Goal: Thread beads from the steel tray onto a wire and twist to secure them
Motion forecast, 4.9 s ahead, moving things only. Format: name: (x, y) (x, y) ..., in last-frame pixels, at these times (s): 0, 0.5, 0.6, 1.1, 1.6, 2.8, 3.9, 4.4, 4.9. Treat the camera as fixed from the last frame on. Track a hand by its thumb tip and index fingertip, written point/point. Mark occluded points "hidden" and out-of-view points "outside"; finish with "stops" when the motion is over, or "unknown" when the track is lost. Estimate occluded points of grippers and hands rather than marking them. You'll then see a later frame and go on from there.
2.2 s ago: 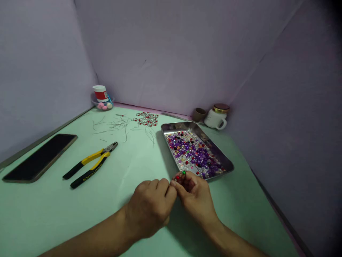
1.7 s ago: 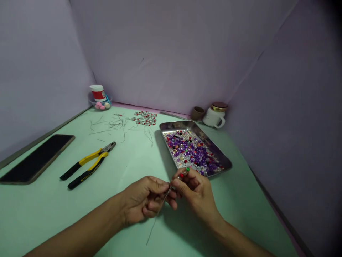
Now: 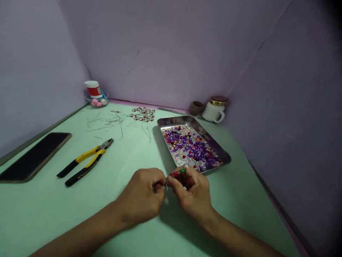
wire with red and green beads: (171, 178) (174, 179) (173, 179) (173, 173) (171, 173) (165, 171) (166, 174) (169, 170) (171, 174)
left hand: (161, 188)/(162, 194) (162, 191)/(162, 201) (163, 189)/(164, 198) (169, 184)/(167, 192) (165, 182)/(164, 192) (167, 175)/(165, 182) (170, 180)/(167, 185) (171, 180)/(168, 181) (171, 182)/(168, 188)
right hand: (169, 177)/(172, 179) (167, 177)/(174, 179) (168, 177)/(174, 178) (179, 158)/(179, 165) (181, 159)/(176, 162) (175, 162)/(171, 160) (171, 162)/(171, 169) (175, 159)/(174, 165) (173, 161)/(177, 172)

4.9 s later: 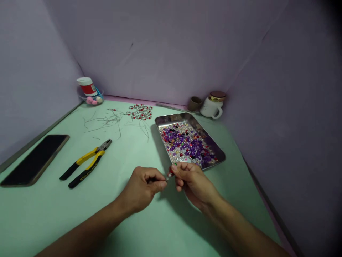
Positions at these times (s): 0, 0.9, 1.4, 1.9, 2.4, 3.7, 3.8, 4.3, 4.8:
wire with red and green beads: (168, 177) (166, 173) (152, 154) (148, 149) (146, 150) (164, 163) (164, 163) (164, 162) (156, 170)
steel tray of beads: (188, 142) (188, 142) (188, 142) (188, 142) (193, 139) (193, 135) stops
left hand: (168, 183)/(165, 189) (164, 181)/(163, 187) (153, 163)/(155, 163) (151, 160)/(152, 158) (149, 162)/(150, 158) (162, 175)/(160, 177) (161, 175)/(159, 177) (154, 171)/(155, 174) (149, 171)/(153, 173)
right hand: (170, 165)/(173, 174) (168, 171)/(168, 168) (176, 181)/(167, 182) (170, 184)/(161, 188) (189, 165)/(186, 162) (166, 159)/(166, 163) (165, 160)/(165, 162) (164, 163)/(165, 167) (163, 176)/(159, 171)

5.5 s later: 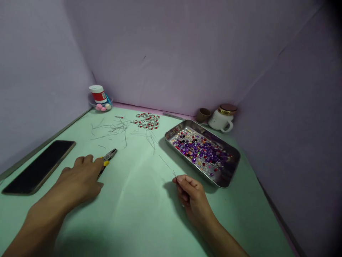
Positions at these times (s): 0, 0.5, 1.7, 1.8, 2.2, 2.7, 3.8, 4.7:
wire with red and green beads: (174, 176) (174, 175) (172, 166) (172, 166) (170, 166) stops
yellow and black pliers: (101, 166) (100, 167) (149, 178) stops
left hand: (100, 177)/(101, 173) (98, 175)/(95, 177) (135, 209)/(157, 187) (135, 209)/(157, 186) (135, 206)/(152, 191) (134, 205)/(147, 194) (146, 195)/(155, 170) (146, 197)/(156, 179)
right hand: (178, 176)/(174, 183) (177, 176)/(174, 183) (174, 165)/(170, 170) (173, 165)/(169, 170) (172, 165)/(168, 170) (172, 166)/(168, 170) (171, 165)/(164, 172) (172, 165)/(166, 172)

